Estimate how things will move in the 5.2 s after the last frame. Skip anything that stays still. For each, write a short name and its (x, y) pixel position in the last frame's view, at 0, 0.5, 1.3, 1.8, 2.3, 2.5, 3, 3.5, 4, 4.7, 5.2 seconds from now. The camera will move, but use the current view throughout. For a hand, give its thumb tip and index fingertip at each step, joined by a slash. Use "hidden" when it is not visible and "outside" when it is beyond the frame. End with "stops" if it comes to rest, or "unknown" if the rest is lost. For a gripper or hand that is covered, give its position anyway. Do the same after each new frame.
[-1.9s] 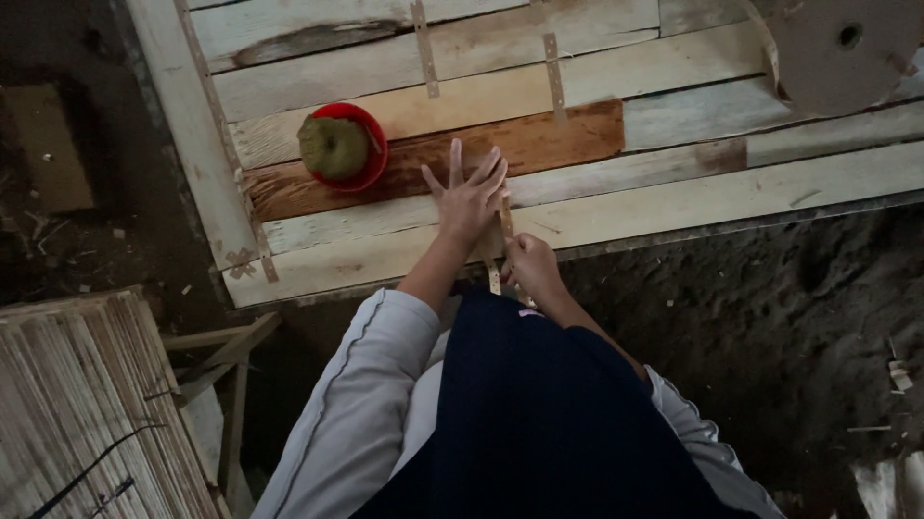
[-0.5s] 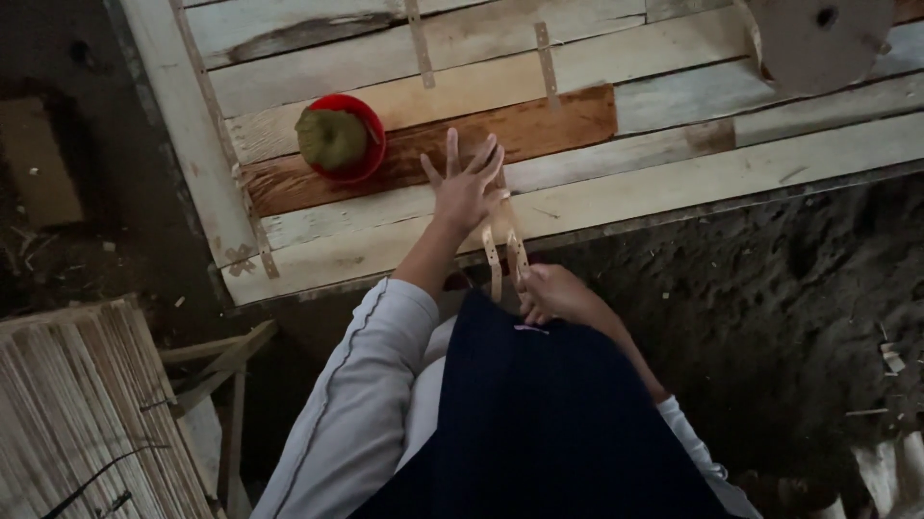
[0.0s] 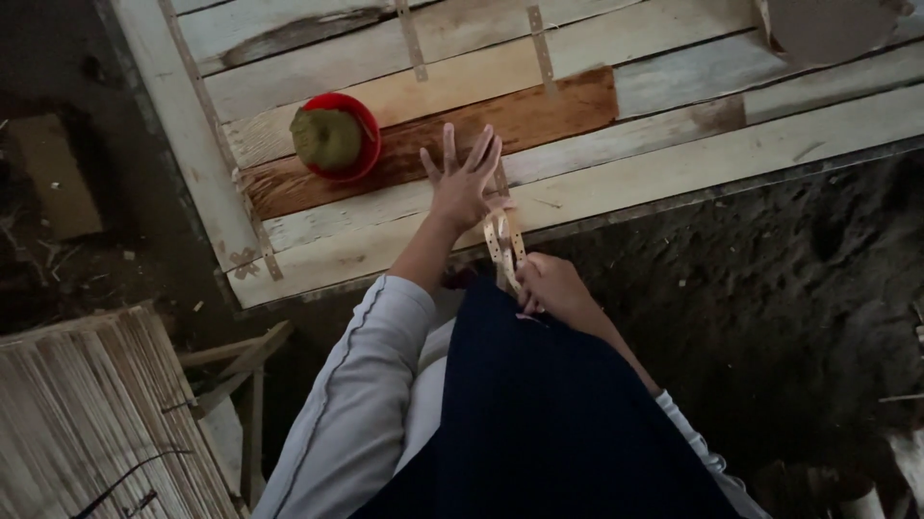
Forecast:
red bowl with green sponge: (336, 137) (336, 137) (336, 137) (343, 146) (407, 126) (567, 112) (682, 44) (700, 29) stops
perforated brown paper tape strip: (515, 248) (495, 264) (729, 126) (581, 109) (558, 172) (635, 152) (810, 79) (757, 66) (783, 35) (635, 112) (619, 98)
left hand: (514, 203)/(500, 140) (511, 204)/(499, 139) (547, 126)/(540, 83) (303, 172)/(306, 171) (379, 155)/(377, 146) (523, 105)/(530, 106) (649, 63)/(623, 49) (783, 31)/(767, 27) outside (610, 62)/(611, 60) (597, 71)/(599, 51)
right hand: (518, 262)/(516, 282) (471, 294)/(481, 299) (721, 136)/(694, 146) (569, 124)/(559, 136) (550, 196)/(540, 196) (629, 172)/(619, 173) (807, 101)/(790, 103) (750, 114)/(728, 101) (778, 44)/(747, 41) (645, 126)/(639, 144) (619, 130)/(634, 105)

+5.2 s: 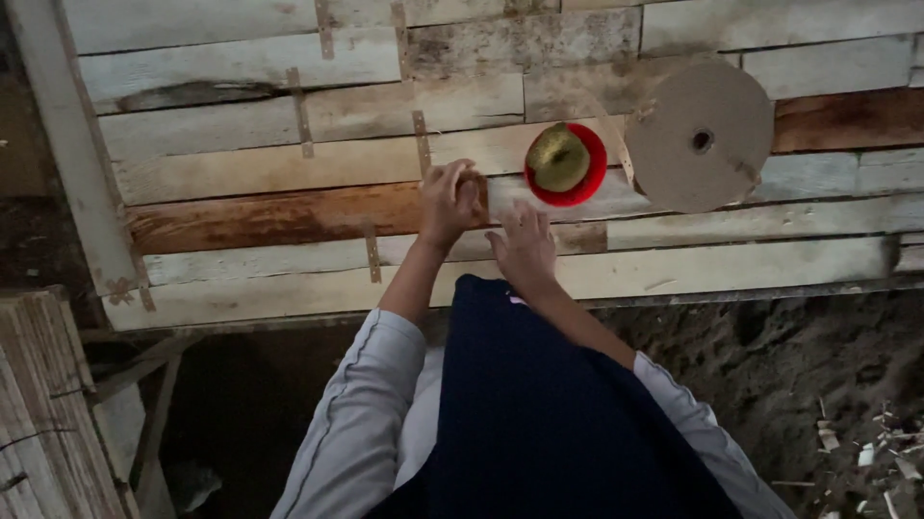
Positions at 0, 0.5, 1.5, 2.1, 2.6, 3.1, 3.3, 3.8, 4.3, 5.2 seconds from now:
perforated brown paper tape strip: (488, 206) (488, 207) (494, 210) (487, 215) (487, 217) (488, 216) (488, 218) (489, 227) (489, 231) (502, 268)
left hand: (470, 178)/(473, 162) (468, 181)/(474, 162) (470, 173)/(479, 165) (487, 170)/(489, 166) (491, 176)/(489, 169) (486, 179)/(468, 146) (486, 182)/(492, 170) (490, 194)/(497, 167) (493, 227)/(496, 172) (485, 244)/(493, 174)
right hand: (487, 233)/(501, 216) (495, 223)/(501, 206) (499, 223)/(506, 211) (488, 245)/(482, 257) (485, 248)/(482, 262) (486, 249)/(484, 263) (490, 249)/(483, 263) (480, 248)/(481, 261) (480, 246)/(479, 265) (489, 232)/(499, 230)

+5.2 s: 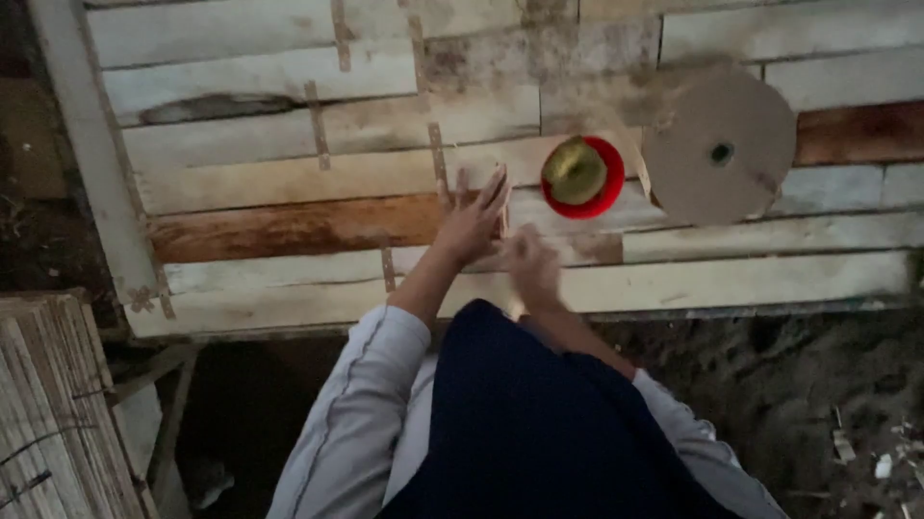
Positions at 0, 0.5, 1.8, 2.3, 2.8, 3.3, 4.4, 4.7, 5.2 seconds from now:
perforated brown paper tape strip: (517, 274) (542, 285) (547, 282) (588, 218) (582, 183) (651, 133) (579, 137) (637, 116) (634, 68)
left hand: (499, 249)/(509, 179) (514, 249)/(493, 167) (516, 183)/(518, 143) (539, 173)/(539, 137) (572, 202)/(573, 195) (579, 178)/(583, 189) (578, 138)/(587, 133) (626, 158)/(628, 149) (606, 33)/(655, 86)
right hand: (504, 238)/(514, 236) (497, 185)/(526, 170) (548, 239)/(557, 233) (600, 210)/(596, 186) (606, 149)/(642, 113) (754, 74)/(757, 85) (600, 156)/(598, 144) (656, 74)/(626, 104) (642, 78)/(632, 85)

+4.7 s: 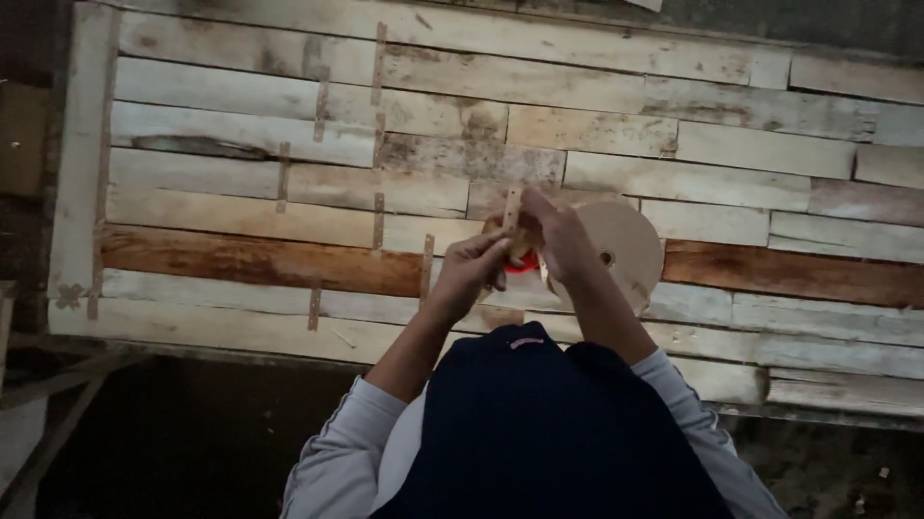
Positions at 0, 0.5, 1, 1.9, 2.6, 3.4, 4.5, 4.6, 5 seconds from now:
perforated brown paper tape strip: (511, 213) (518, 180) (500, 145) (502, 145) (501, 174) (500, 175) (542, 104) (548, 84) (537, 120)
left hand: (505, 243)/(511, 238) (501, 153)/(534, 196) (504, 100)/(501, 101) (504, 94)/(505, 89) (505, 141)/(512, 111) (504, 167)/(515, 104) (505, 169)/(508, 95) stops
right hand: (518, 185)/(500, 202) (521, 188)/(516, 192) (501, 178)/(496, 189) (495, 167)/(492, 180) (494, 186)/(494, 196) (491, 169)/(490, 184) (511, 106)/(557, 81) (512, 96)/(558, 69) (495, 147)/(547, 103)

